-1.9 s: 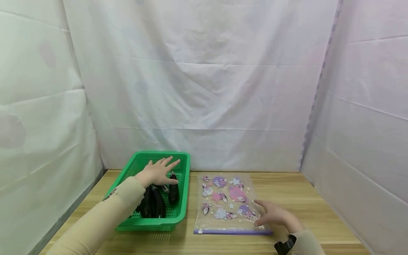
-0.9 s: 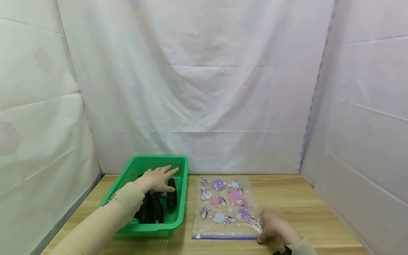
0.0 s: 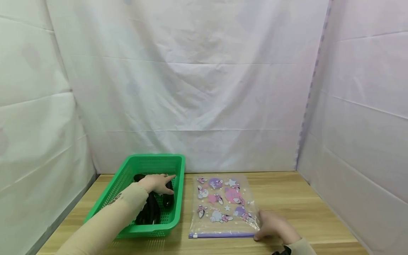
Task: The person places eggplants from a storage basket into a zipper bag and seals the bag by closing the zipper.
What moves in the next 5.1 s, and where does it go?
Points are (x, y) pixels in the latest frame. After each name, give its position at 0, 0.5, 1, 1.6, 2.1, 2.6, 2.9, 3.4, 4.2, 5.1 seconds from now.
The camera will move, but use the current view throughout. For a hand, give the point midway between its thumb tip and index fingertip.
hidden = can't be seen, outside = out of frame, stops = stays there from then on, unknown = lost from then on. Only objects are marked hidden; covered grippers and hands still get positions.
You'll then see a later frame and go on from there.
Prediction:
left hand: (174, 186) (176, 188) (176, 192) (174, 200) (174, 199) (175, 199) (175, 198) (175, 196) (174, 195) (172, 192)

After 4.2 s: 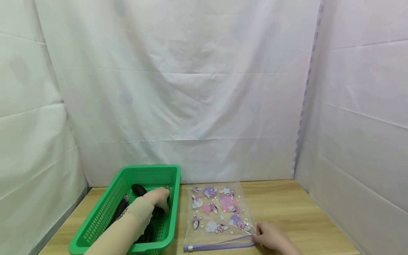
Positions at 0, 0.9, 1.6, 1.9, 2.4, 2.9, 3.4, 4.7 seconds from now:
dark purple eggplant: (162, 206) (161, 203) (157, 201) (156, 200) (153, 201) stops
left hand: (168, 207) (166, 203) (163, 200) (162, 197) (159, 196) stops

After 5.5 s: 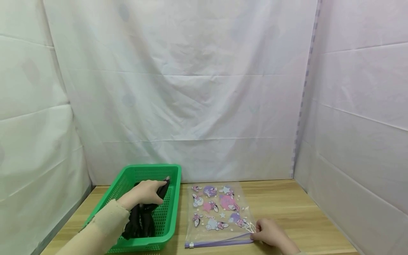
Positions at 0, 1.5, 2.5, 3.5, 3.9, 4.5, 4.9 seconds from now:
dark purple eggplant: (159, 196) (166, 197) (175, 202) (182, 205) (187, 205) (196, 208) (204, 213)
left hand: (163, 193) (171, 195) (180, 200) (187, 204) (192, 204) (204, 208) (210, 213)

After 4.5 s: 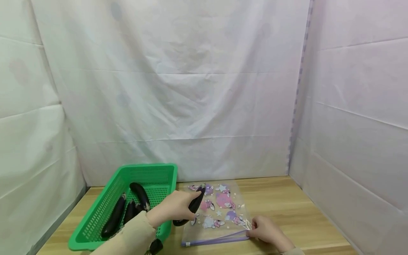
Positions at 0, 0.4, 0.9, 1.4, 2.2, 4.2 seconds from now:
dark purple eggplant: (193, 207) (201, 211) (206, 219) (215, 230) (232, 242) hidden
left hand: (200, 207) (206, 212) (211, 219) (221, 232) (241, 249) unknown

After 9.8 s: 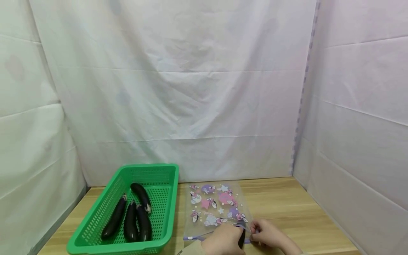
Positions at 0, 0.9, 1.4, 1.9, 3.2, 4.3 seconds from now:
dark purple eggplant: (241, 241) (240, 239) (241, 239) (242, 238) (242, 229) (241, 232)
left hand: (243, 254) (245, 249) (245, 247) (245, 242) (244, 246) outside

